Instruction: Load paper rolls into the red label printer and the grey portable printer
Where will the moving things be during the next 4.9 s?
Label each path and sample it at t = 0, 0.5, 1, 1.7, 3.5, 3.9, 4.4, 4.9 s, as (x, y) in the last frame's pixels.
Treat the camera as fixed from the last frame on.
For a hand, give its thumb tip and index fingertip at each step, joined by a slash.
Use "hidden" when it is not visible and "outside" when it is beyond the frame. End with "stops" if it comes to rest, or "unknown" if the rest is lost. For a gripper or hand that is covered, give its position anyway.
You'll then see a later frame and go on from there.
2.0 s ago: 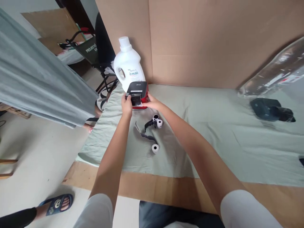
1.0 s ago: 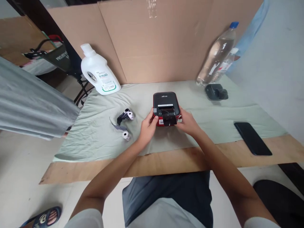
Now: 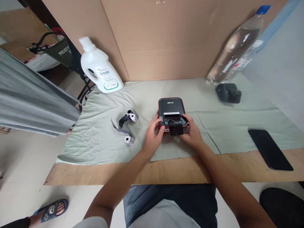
red label printer with black lid: (172, 115) (172, 115) (172, 115) (170, 116) (168, 113) (168, 113) (166, 115) (165, 115)
paper roll with black strip: hidden hidden hidden (171, 118) (113, 96) (116, 110) (119, 109) (119, 109)
paper roll with black strip: (128, 139) (128, 139) (128, 139) (128, 139) (128, 139) (128, 139) (127, 136) (153, 134)
left hand: (163, 126)/(162, 119) (163, 126)/(162, 120) (162, 125)/(161, 121) (162, 129)/(164, 121) (165, 128)/(166, 122) (165, 126)/(167, 119) (165, 128)/(165, 119) (156, 128)/(157, 119)
right hand: (178, 130)/(182, 114) (179, 130)/(180, 116) (179, 129)/(181, 115) (184, 97)/(179, 95) (116, 100)/(114, 93) (118, 112)/(115, 105) (123, 139)/(126, 133) (150, 144)/(144, 131)

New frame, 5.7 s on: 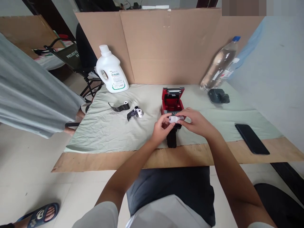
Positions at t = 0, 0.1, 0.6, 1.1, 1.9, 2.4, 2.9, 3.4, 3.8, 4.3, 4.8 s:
red label printer with black lid: (172, 104) (172, 104) (172, 104) (173, 107) (173, 104) (174, 106) (174, 108) (174, 109) (174, 108) (154, 88) (122, 90)
paper roll with black strip: (126, 106) (126, 106) (126, 106) (126, 106) (126, 106) (126, 106) (132, 106) (121, 116) stops
paper roll with black strip: (175, 119) (177, 111) (172, 105) (172, 107) hidden hidden hidden hidden hidden hidden hidden
left hand: (175, 123)/(171, 114) (176, 124)/(168, 110) (178, 128)/(178, 120) (179, 127)/(180, 121) (171, 120)/(169, 113) (166, 115)/(166, 111) (138, 103)/(137, 101) (124, 115)/(121, 112) (155, 112)/(149, 106) (149, 93)/(149, 96) (117, 91)/(119, 95)
right hand: (179, 120)/(175, 117) (179, 112)/(175, 110) (173, 106)/(171, 106) (184, 87)/(183, 89) unknown

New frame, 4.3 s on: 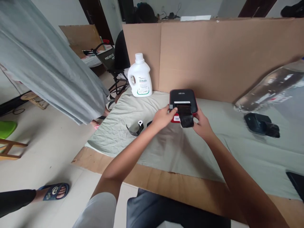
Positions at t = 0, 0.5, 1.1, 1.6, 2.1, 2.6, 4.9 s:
red label printer with black lid: (183, 105) (147, 98) stops
grey portable printer: (258, 124) (258, 124) (258, 124) (258, 123) (240, 121) (194, 127) (195, 133)
left hand: (176, 108)/(174, 111) (141, 99)/(143, 102) (139, 95)/(139, 98) (188, 153)/(190, 147) (189, 160)/(191, 149) (189, 161)/(192, 149) (182, 135)/(186, 126)
right hand: (185, 119)/(191, 102) (149, 105)/(151, 94) (154, 104)/(153, 97) (246, 124)/(257, 118) (233, 126)/(252, 116) (189, 132)/(202, 124) unknown

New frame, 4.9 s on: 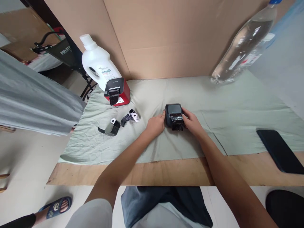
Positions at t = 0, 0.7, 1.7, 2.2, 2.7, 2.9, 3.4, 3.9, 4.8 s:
paper roll with black strip: (115, 124) (115, 124) (115, 124) (115, 124) (115, 124) (115, 124) (115, 124) (115, 124) (177, 113)
paper roll with black strip: hidden hidden (175, 108) (174, 103) (106, 129) (81, 144) (113, 145) (123, 143) (123, 143)
left hand: (162, 121)/(165, 111) (162, 115)/(166, 109) (173, 104)/(172, 105) (173, 106)/(172, 104) (113, 130)/(110, 130) (90, 142)/(88, 146) (118, 147)/(115, 141) (109, 144)/(107, 134) (177, 117)/(176, 110)

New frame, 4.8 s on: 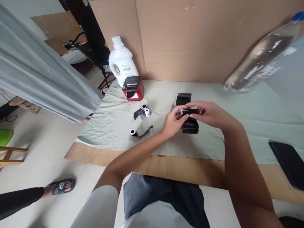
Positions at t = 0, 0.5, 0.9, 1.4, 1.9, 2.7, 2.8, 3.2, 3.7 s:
grey portable printer: (187, 117) (187, 117) (187, 117) (184, 111) (183, 111) (181, 113) (181, 114) (182, 114) (184, 118)
left hand: (189, 115)/(188, 108) (191, 131)/(187, 123) (191, 133)/(189, 127) (191, 133)/(191, 127) (190, 136)/(193, 133) (189, 135)/(194, 133) (189, 136)/(194, 133) (190, 135)/(192, 130) (180, 113)/(178, 115)
right hand: (189, 114)/(185, 109) (187, 107)/(183, 104) (186, 109)/(182, 107) (187, 103)/(187, 101) (188, 109)/(184, 105) (182, 112)/(187, 107) (182, 112)/(187, 106) (183, 112)/(187, 106) (192, 111)/(187, 115)

